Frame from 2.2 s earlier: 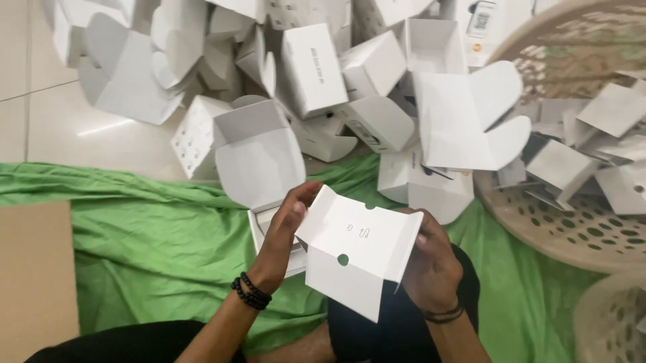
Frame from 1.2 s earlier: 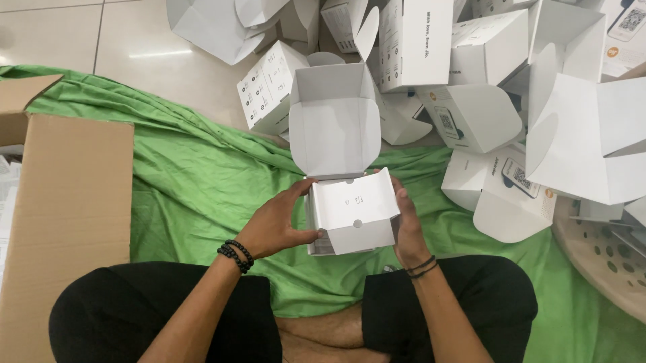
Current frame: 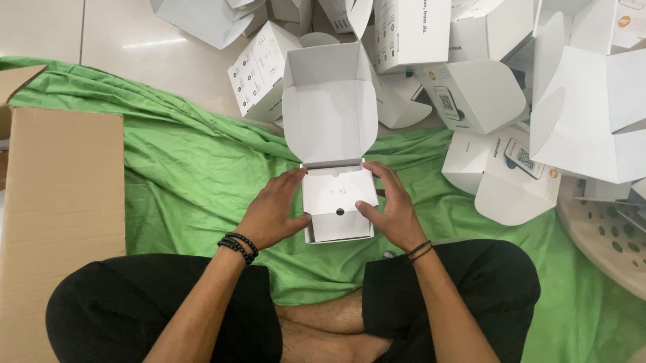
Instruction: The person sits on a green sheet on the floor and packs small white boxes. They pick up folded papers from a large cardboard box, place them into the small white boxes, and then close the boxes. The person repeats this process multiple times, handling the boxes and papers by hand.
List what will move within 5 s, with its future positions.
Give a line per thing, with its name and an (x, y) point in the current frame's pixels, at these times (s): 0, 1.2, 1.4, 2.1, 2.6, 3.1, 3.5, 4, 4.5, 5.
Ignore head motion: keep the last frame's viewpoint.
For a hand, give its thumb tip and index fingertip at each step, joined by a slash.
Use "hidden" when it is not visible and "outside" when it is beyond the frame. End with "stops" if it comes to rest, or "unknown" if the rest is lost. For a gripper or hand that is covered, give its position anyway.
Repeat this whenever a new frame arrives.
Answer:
white cardboard insert with round hole: (338, 202) (338, 208) (340, 206) (342, 202) (347, 199) (350, 200) (346, 200) (339, 181) (337, 186) (333, 202)
left hand: (307, 218)/(300, 168) (325, 230)/(328, 182) (325, 230)/(329, 182) (334, 227)/(334, 179) (361, 228)/(359, 178) (360, 226)/(358, 175) (357, 225)/(356, 179) (332, 201)/(333, 185) (318, 208)/(314, 160) (326, 227)/(319, 172)
right hand: (358, 204)/(366, 165) (366, 229)/(353, 187) (365, 231)/(350, 188) (364, 228)/(351, 183) (362, 232)/(369, 175) (362, 230)/(370, 176) (362, 232)/(368, 176) (363, 226)/(369, 176) (359, 217)/(364, 168) (345, 226)/(341, 180)

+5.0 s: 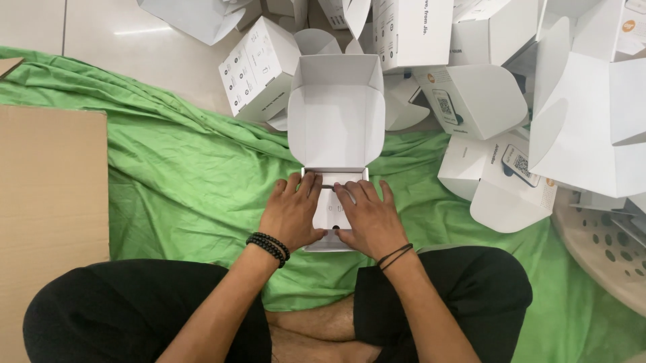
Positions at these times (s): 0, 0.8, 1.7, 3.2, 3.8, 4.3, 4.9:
white cardboard insert with round hole: (329, 207) (328, 185) (332, 180) hidden hidden hidden hidden
small white box with hinged lid: (334, 187) (336, 179) (341, 180) (350, 195) (341, 199) (307, 213) outside
left hand: (321, 233)/(315, 176) (314, 210)/(299, 157) (314, 210)/(301, 166) (299, 160)/(311, 160) (319, 196)/(302, 167) (268, 194)/(240, 158) (167, 182)/(155, 162)
right hand: (341, 232)/(338, 185) (346, 211)/(342, 172) (344, 203)/(341, 186) (406, 170)/(376, 163) (366, 194)/(373, 171) (323, 209)/(327, 171) outside

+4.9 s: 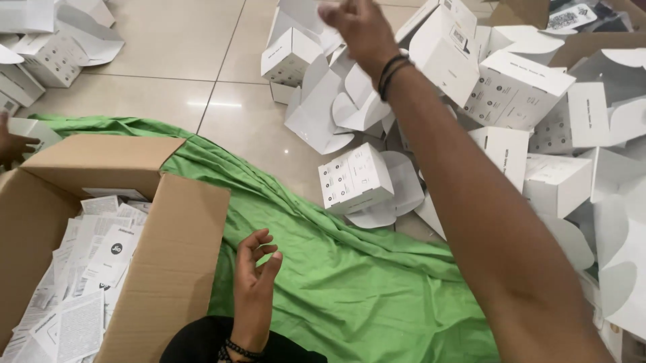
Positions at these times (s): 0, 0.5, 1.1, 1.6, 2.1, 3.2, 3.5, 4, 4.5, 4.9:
small white box with hinged lid: (356, 179) (356, 179) (365, 169) (376, 169) (392, 270) (402, 289) (395, 285) stops
left hand: (278, 254)/(269, 233) (340, 227)/(332, 205) (375, 200)/(363, 138) (382, 200)/(357, 145) (358, 262)/(348, 261) (374, 300)/(354, 266) (375, 299)/(354, 266) (359, 245)/(340, 212) (118, 224)/(108, 211) (136, 294)/(100, 272)
right hand: (325, 17)/(337, 13) (379, 202)/(377, 186) (444, 265)/(437, 255) (437, 261)/(426, 252) (433, 268)/(403, 264) (407, 316)/(431, 279) (408, 310)/(434, 277) (389, 267)/(405, 238) (166, 250)/(156, 226) (140, 286)/(141, 276)

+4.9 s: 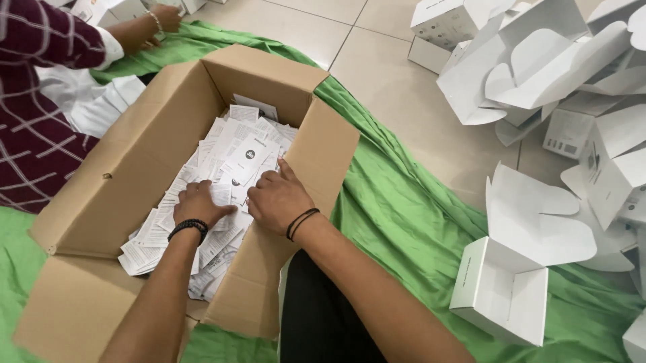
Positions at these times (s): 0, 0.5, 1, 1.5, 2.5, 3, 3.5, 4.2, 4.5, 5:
white folded paper leaflets: hidden (212, 166) (254, 176) (254, 179) (251, 174) (250, 170) (379, 197) (530, 252) (511, 239) (506, 275)
left hand: (233, 210)/(209, 183) (206, 162)/(211, 157) (216, 211)/(189, 185) (226, 229)/(209, 215) (218, 176)/(212, 167) (241, 197)/(244, 174) (214, 224)/(210, 220) (213, 191)/(207, 190) (293, 152)/(287, 147) (564, 316)/(567, 286)
right hand: (252, 203)/(253, 195) (249, 182)/(256, 156) (260, 176)/(271, 169) (258, 177)/(272, 174) (259, 175)/(263, 160) (253, 175)/(261, 153) (386, 198)/(393, 183) (528, 257)/(537, 237) (511, 241)/(523, 218) (613, 332)/outside

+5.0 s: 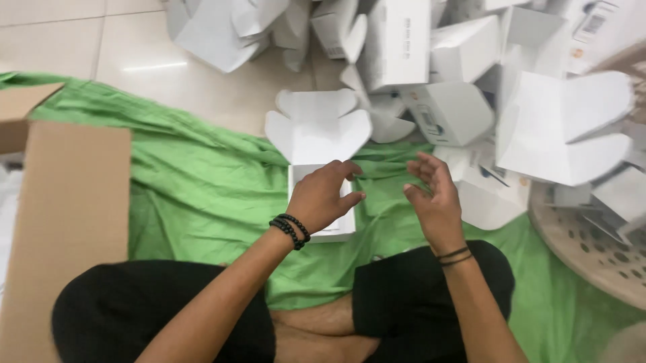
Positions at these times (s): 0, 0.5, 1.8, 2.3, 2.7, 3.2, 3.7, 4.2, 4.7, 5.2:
white folded paper leaflets: (311, 193) (316, 224) stops
folded white cardboard divider tray: hidden hidden (406, 209) (318, 200) (318, 201) (310, 204) (317, 201) (310, 199) (292, 196) (292, 196)
left hand: (363, 198)/(358, 174) outside (396, 202)/(409, 178) (304, 194)/(304, 185) (302, 196)/(305, 179) (294, 192)/(296, 174) (308, 194)/(323, 165) (299, 190)/(307, 178) (459, 215)/(471, 200) (553, 259)/(561, 245)
right hand: (407, 189)/(419, 157) outside (462, 224)/(424, 220) (399, 221)/(379, 221) (398, 222)/(381, 220) (389, 227)/(378, 221) (330, 252)/(339, 222) (329, 259)/(331, 226) (472, 227)/(477, 216) (546, 211)/(566, 199)

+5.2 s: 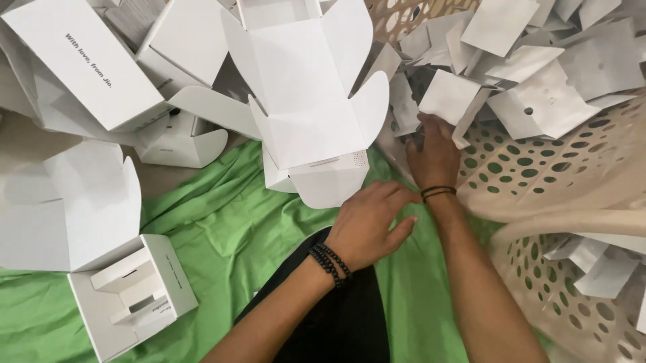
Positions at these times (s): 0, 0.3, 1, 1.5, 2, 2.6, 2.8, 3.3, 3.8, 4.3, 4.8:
small white box with hinged lid: (131, 292) (131, 292) (131, 292) (131, 292) (131, 292) (104, 306) (100, 309) (89, 317) (100, 311) (88, 318) (95, 316)
white cardboard insert with round hole: (452, 101) (452, 101) (432, 174) outside (67, 335) (57, 335) (47, 341) (17, 361) (44, 347) outside outside
left hand: (412, 220)/(414, 198) (359, 228)/(361, 208) (256, 304)/(253, 274) outside/(11, 305) outside/(43, 295) (75, 360)/(29, 297) outside/(24, 299) outside/(19, 302) outside/(26, 301) outside/(30, 300) outside/(39, 297)
right hand: (410, 142)/(421, 120) (418, 141)/(424, 139) (469, 205)/(458, 197) (214, 265)/(207, 261) (122, 253)/(140, 265) (111, 264)/(127, 262) (99, 274)/(119, 268) (66, 291)/(86, 291) (103, 293)/(111, 275) outside/(20, 342) (86, 362)/(32, 340)

